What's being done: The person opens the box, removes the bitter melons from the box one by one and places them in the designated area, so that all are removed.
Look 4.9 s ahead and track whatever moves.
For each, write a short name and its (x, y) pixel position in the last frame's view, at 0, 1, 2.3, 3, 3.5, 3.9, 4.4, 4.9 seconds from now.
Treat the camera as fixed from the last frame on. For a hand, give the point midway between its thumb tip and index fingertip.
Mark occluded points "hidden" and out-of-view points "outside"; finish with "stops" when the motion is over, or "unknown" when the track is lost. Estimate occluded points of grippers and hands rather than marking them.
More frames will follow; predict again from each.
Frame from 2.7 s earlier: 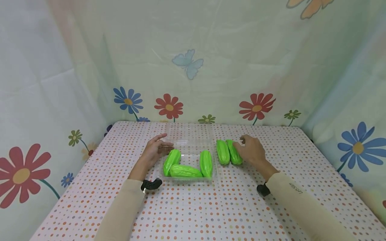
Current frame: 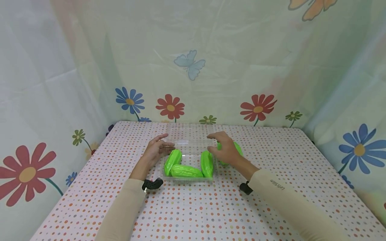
green bitter melon: (186, 171) (186, 171) (186, 171) (185, 172) (186, 171) (188, 166) (190, 158) (192, 150)
right hand: (216, 142) (200, 155) (187, 166) (185, 170) (184, 166) (188, 157) (193, 148) (199, 140)

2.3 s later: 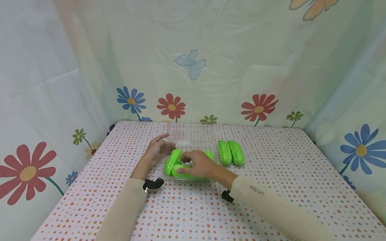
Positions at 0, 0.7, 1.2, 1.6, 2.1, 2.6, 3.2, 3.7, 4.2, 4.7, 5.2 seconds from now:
green bitter melon: (185, 172) (186, 172) (187, 171) (189, 166) (191, 158) (193, 150) (198, 142) (204, 136) (209, 133) (216, 131) (231, 131)
right hand: (187, 166) (185, 170) (185, 165) (188, 157) (194, 148) (199, 140) (208, 131) (217, 128) (224, 127) (233, 126) (248, 128)

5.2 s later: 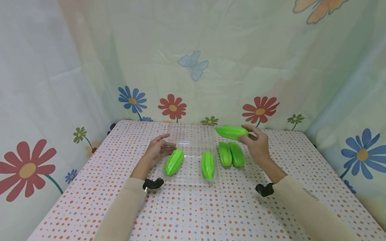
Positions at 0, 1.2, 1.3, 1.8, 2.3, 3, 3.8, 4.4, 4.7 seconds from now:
green bitter melon: (232, 133) (250, 139) (250, 139) (251, 144) (251, 149) (249, 153) stops
right hand: (249, 130) (263, 140) (264, 141) (264, 148) (262, 154) (259, 158) (258, 159) (257, 157) (257, 156)

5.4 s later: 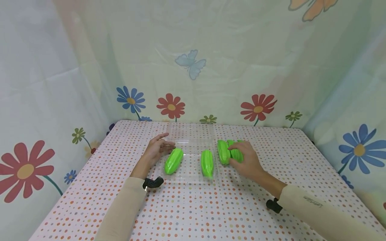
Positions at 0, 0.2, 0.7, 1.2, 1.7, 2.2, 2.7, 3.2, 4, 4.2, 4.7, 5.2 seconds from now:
green bitter melon: (207, 163) (207, 163) (207, 163) (207, 163) (206, 165) (203, 165) (201, 164) (199, 160) (199, 147) (202, 143) (215, 137) (225, 133)
right hand: (238, 154) (231, 153) (222, 153) (218, 156) (216, 161) (212, 162) (209, 164) (206, 160) (207, 145) (210, 142) (225, 136) (234, 132)

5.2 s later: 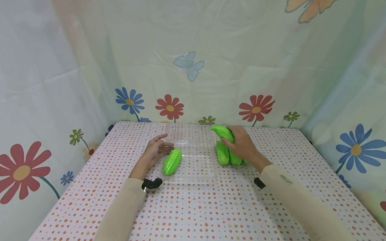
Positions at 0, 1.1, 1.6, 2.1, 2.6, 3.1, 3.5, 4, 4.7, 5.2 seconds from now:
green bitter melon: (224, 134) (244, 134) (251, 136) (255, 141) (258, 147) (257, 150) (256, 152) stops
right hand: (233, 133) (255, 132) (261, 134) (265, 137) (266, 143) (265, 145) stops

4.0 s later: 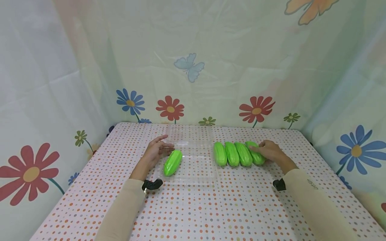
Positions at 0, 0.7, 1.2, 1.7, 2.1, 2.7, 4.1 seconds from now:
right hand: (264, 148) (263, 148) (264, 147) (268, 140) (266, 136) (256, 134) (216, 136)

